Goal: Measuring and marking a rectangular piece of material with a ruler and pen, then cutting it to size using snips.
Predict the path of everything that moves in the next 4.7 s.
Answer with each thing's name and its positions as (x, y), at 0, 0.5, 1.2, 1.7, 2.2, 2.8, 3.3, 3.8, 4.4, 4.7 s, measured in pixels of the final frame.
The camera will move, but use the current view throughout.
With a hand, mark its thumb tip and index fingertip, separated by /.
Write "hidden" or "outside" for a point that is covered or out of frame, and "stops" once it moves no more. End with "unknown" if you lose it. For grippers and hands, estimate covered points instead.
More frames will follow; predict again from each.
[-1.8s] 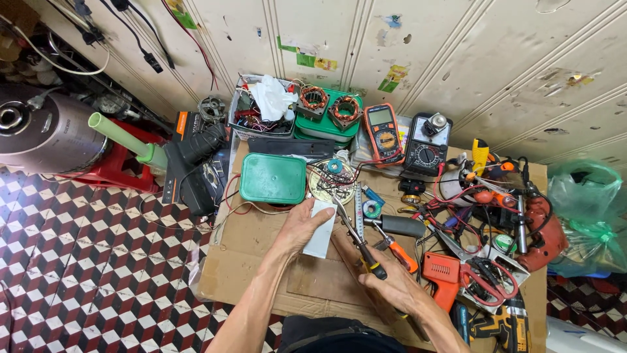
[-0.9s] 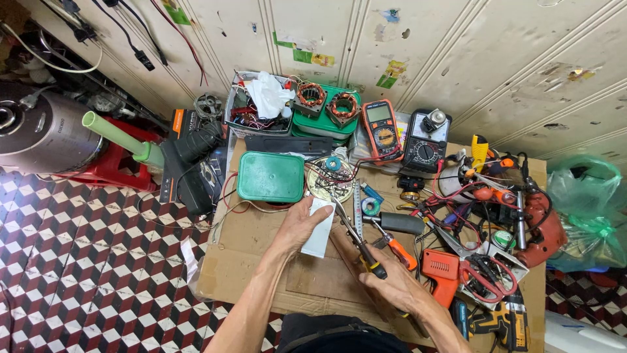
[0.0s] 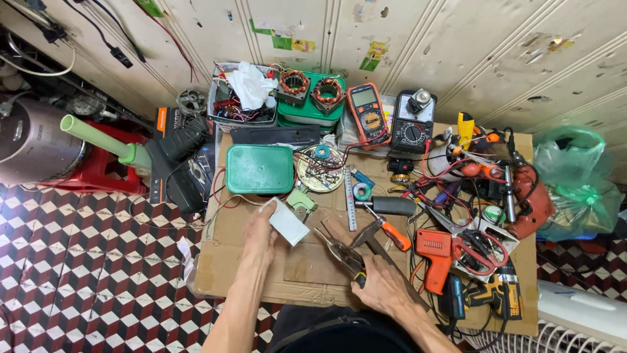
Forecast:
white rectangular metal sheet: (288, 223) (309, 247) (327, 265) (323, 277) (373, 291) (362, 271) (367, 296) (402, 308) (473, 253) (446, 253)
yellow and black handled snips: (348, 261) (417, 245) (403, 252) stops
dark grey metal bracket with shaft: (392, 205) (392, 205) (392, 205) (392, 205) (392, 205) (392, 205) (392, 205) (397, 204) (398, 200) (384, 216)
left hand: (273, 205)/(276, 202) (287, 237)/(293, 232) (308, 261)/(309, 255) (306, 274)/(305, 274) (302, 222)/(287, 209) (311, 215)/(298, 208) (314, 209)/(301, 190) (385, 207)/(389, 192) (394, 205)/(389, 190) (371, 224)/(377, 199)
right hand: (358, 288)/(367, 263) (400, 263)/(438, 246) (338, 269)/(337, 269) (336, 279)/(332, 273) (378, 304)/(377, 294) (365, 284)/(365, 275) (369, 310)/(369, 299) (413, 315)/(408, 314) (488, 258)/(494, 246) (464, 257)/(472, 239)

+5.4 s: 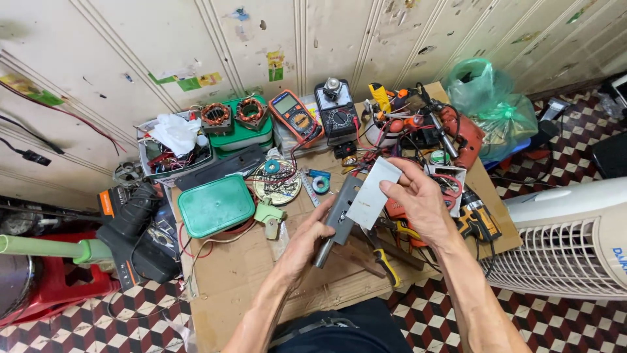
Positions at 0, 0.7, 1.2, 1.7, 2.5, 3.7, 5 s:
white rectangular metal sheet: (374, 192) (373, 193) (372, 195) (369, 195) (365, 199) (362, 203) (359, 210)
dark grey metal bracket with shaft: (342, 214) (342, 213) (340, 215) (338, 216) (336, 220) (337, 226) (336, 232)
left hand: (329, 229)/(336, 198) (330, 230)/(337, 199) (324, 233)/(337, 200) (327, 226)/(333, 203) (328, 225)/(333, 205) (330, 228)/(334, 210) (326, 228)/(334, 218)
right hand: (385, 186)/(385, 162) (383, 186)/(382, 164) (382, 187)/(381, 165) (377, 187)/(376, 168) (373, 191)/(373, 173) (369, 194)/(369, 177) (365, 202)/(366, 186)

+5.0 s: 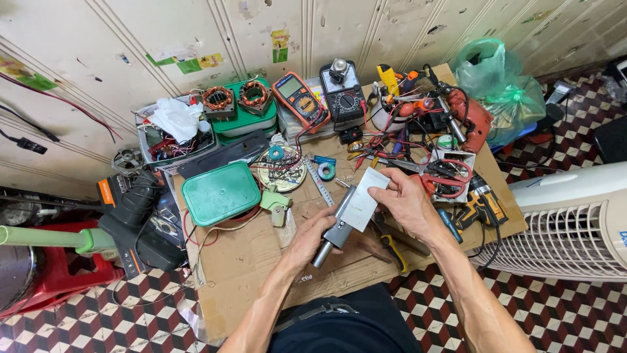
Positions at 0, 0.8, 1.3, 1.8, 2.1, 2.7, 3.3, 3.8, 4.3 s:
white rectangular metal sheet: (364, 199) (366, 203) (366, 204) (359, 212) (355, 218) (354, 223) (359, 227) (363, 227) (366, 220)
dark grey metal bracket with shaft: (340, 222) (340, 217) (338, 214) (333, 214) (333, 217) (334, 219) (322, 221) (330, 238) (332, 250)
left hand: (331, 218)/(338, 208) (343, 224)/(339, 207) (343, 227)/(335, 204) (331, 232)/(323, 200) (330, 236)/(324, 200) (331, 237)/(327, 201) (326, 239)/(317, 211) (325, 253)/(320, 228) (316, 197)/(312, 198)
right hand: (371, 191)/(371, 175) (374, 195)/(374, 178) (377, 196)/(377, 180) (373, 214)/(369, 191) (371, 217)/(368, 204) (371, 219)/(368, 209) (375, 224)/(375, 218) (376, 225)/(374, 225) (379, 220)/(377, 221)

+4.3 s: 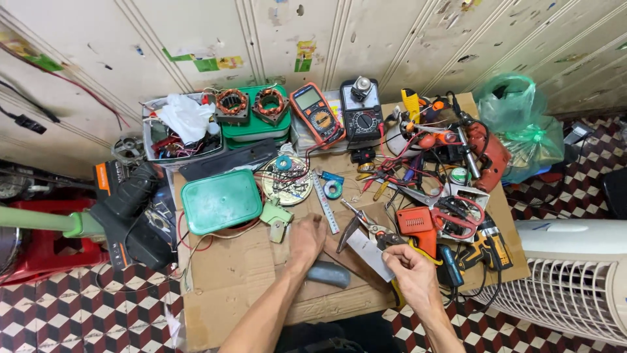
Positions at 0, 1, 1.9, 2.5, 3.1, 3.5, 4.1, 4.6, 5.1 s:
white rectangular metal sheet: (372, 255) (382, 248) (372, 278) (370, 280) (369, 279) (368, 278) (368, 280) (358, 277) (352, 272)
measuring tape strip ruler: (325, 204) (360, 250) (355, 262) (357, 268) (358, 272) (353, 265) (308, 260) stops
left hand: (324, 220)/(319, 219) (348, 263)/(349, 258) (334, 265)/(341, 245) (335, 268)/(343, 249) (339, 271)/(342, 250) (332, 263)/(332, 245) (358, 263)/(359, 257) (356, 266)/(352, 265) (345, 260)/(344, 261)
right hand: (386, 258)/(384, 257) (393, 247)/(391, 244) (385, 271)/(381, 270) (383, 273)/(378, 272) (381, 272)/(377, 271) (381, 272)/(377, 271) (376, 270)/(373, 270) (367, 266)/(363, 265) (370, 257)/(363, 255)

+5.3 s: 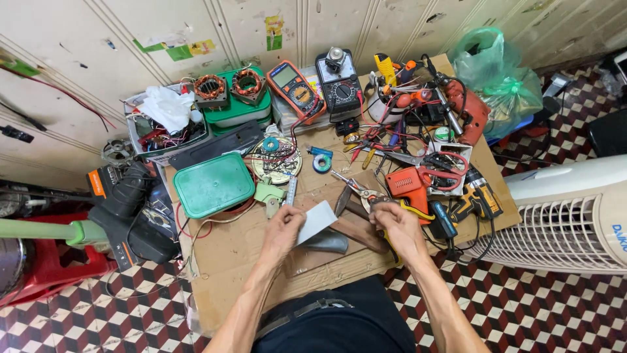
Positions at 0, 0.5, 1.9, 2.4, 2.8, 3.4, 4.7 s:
white rectangular metal sheet: (315, 222) (268, 240) (287, 296) (300, 263) (294, 249) stops
dark grey metal bracket with shaft: (326, 242) (326, 242) (309, 208) (302, 180) stops
thin marking pen with wire loop: hidden hidden hidden hidden (370, 156) (309, 229) (305, 239)
left hand: (304, 217)/(304, 219) (254, 238)/(255, 241) (273, 303)/(274, 305) (288, 265)/(289, 266) (283, 252)/(287, 252) (290, 251)/(290, 255) (287, 248)/(286, 251)
right hand: (378, 215)/(372, 210) (372, 236)/(370, 236) (320, 216)/(316, 200) (370, 172)/(371, 164) (368, 157)/(370, 153) (307, 233)/(314, 227) (298, 242)/(299, 240)

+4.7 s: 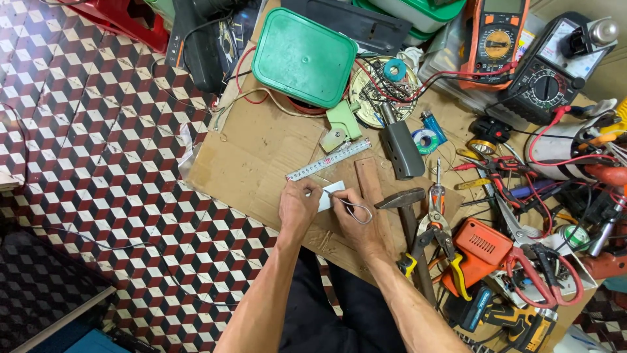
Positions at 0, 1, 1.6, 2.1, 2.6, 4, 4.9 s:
measuring tape strip ruler: (328, 161) (329, 159) (300, 225) (309, 200) stops
thin marking pen with wire loop: (344, 202) (383, 236) (342, 227) (320, 238) (330, 210) (347, 206) (351, 209)
left hand: (320, 188)/(316, 189) (307, 172)/(303, 159) (286, 225)/(286, 220) (304, 206)/(310, 198) (304, 197)/(300, 194) (295, 201)/(298, 193) (298, 200)/(297, 192)
right hand: (336, 199)/(338, 196) (368, 222)/(364, 231) (334, 227)/(333, 207) (309, 243)/(305, 251) (341, 220)/(332, 186) (352, 221)/(343, 188) (355, 220)/(342, 187)

